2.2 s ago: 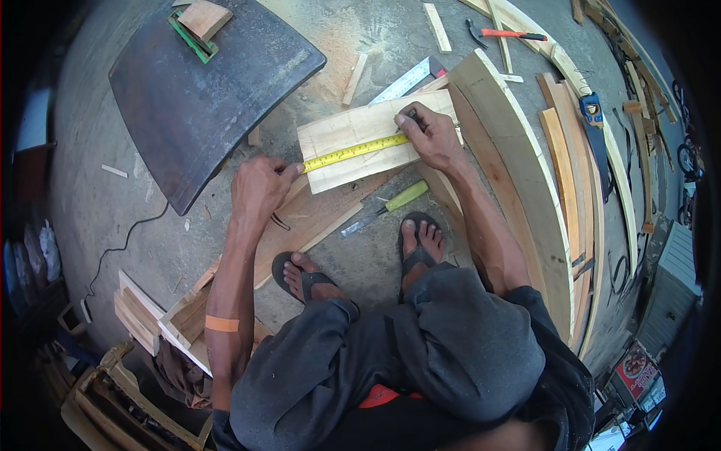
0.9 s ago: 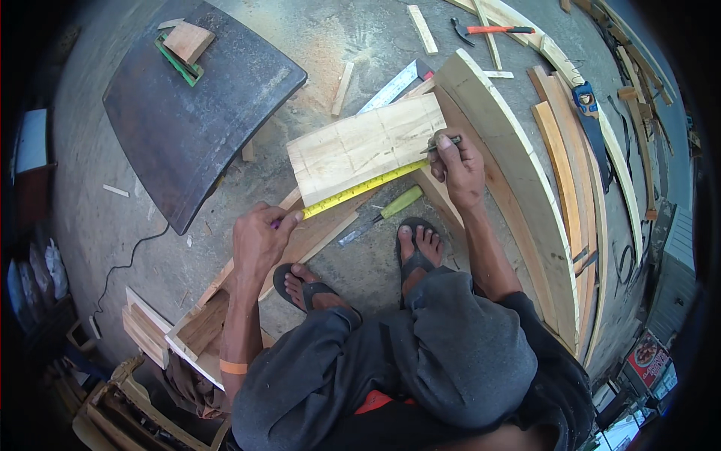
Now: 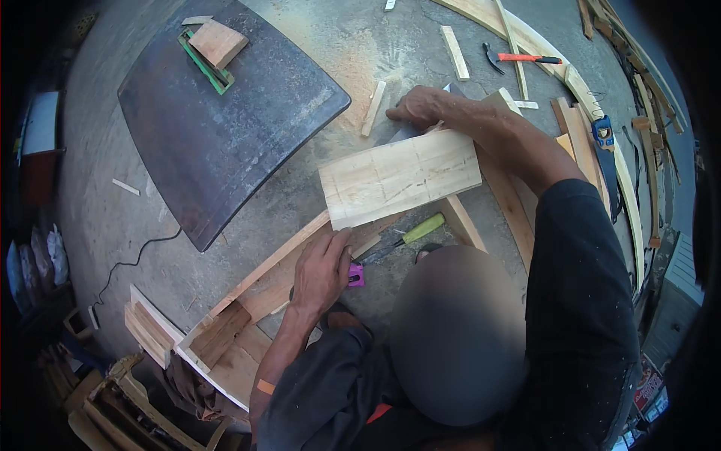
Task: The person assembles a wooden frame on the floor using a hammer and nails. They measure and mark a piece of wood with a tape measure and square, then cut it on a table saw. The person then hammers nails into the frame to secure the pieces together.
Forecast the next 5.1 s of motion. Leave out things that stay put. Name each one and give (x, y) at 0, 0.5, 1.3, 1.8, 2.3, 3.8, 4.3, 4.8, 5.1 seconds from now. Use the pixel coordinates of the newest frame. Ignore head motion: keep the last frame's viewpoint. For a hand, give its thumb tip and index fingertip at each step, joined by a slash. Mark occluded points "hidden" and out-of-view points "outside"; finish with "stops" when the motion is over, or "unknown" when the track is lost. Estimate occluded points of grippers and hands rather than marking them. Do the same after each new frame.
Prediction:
steel try square with red handle: (406, 132) (462, 122) (411, 171) (397, 173) (398, 175) (405, 180) stops
pale wooden board: (400, 177) (400, 177) (415, 170) (420, 167) (414, 167) (414, 173) (410, 173) (414, 171) (421, 168)
pencil: hidden hidden hidden hidden hidden (424, 144) (422, 141) (433, 248) hidden
left hand: (347, 254)/(346, 232) (382, 215)/(382, 190) (389, 190)/(386, 153) (392, 224)/(395, 148) (388, 216)/(403, 167) (395, 217)/(411, 173) (402, 216)/(410, 174) (399, 219)/(407, 175) (394, 215)/(409, 168)
right hand: (416, 125)/(401, 115) (477, 150)/(467, 126) (433, 241)/(419, 229) (416, 234)/(400, 229) (427, 235)/(418, 230) (426, 152)/(426, 141) (425, 148)/(427, 139) (440, 250)/(439, 244) (426, 238)/(420, 231)

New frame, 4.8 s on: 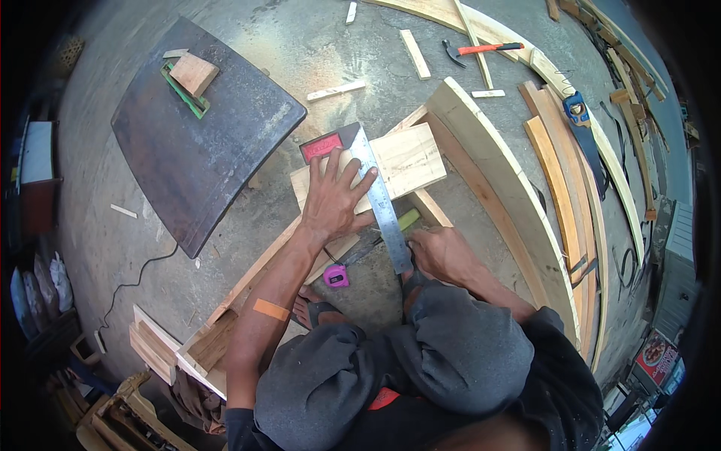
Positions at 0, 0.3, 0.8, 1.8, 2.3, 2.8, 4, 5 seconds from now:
steel try square with red handle: (373, 180) (375, 177) (467, 196) hidden hidden hidden hidden hidden
pale wooden board: (381, 169) (387, 166) (335, 234) (220, 138) (215, 132) (215, 129) (212, 122) (204, 116)
left hand: (372, 216)/(374, 173) (367, 213)/(374, 166) (317, 278)/(313, 222) (240, 185)/(197, 149) (227, 182)/(190, 148) (223, 181)/(189, 147) unknown
right hand: (414, 241)/(413, 236) (399, 231)/(395, 226) (499, 246)/(490, 244) (276, 113)/(266, 84) (274, 107)/(265, 80) (275, 104)/(267, 77) (267, 97)/(260, 70) (257, 87)/(250, 63)

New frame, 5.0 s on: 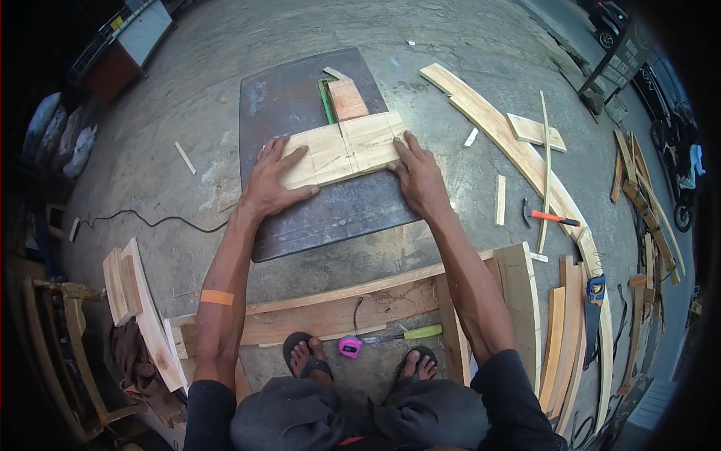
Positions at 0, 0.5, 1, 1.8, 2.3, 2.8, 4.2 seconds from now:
pale wooden board: (338, 152) (338, 143) (334, 135) (333, 126) (305, 142) (313, 217) (301, 234)
short pale wooden piece: hidden hidden hidden hidden (385, 114) (387, 199) (328, 207)
left hand: (311, 192)/(304, 148) (315, 183)/(304, 140) (315, 174)/(305, 134) (314, 163)/(307, 124) (305, 179)/(296, 139) (310, 256)/(299, 210) (289, 240)/(275, 220)
right hand: (393, 164)/(399, 140) (392, 157)/(397, 133) (389, 147)/(394, 125) (387, 136)/(391, 116) (396, 138)/(404, 121) (417, 226)/(423, 209) (330, 261)/(337, 217)

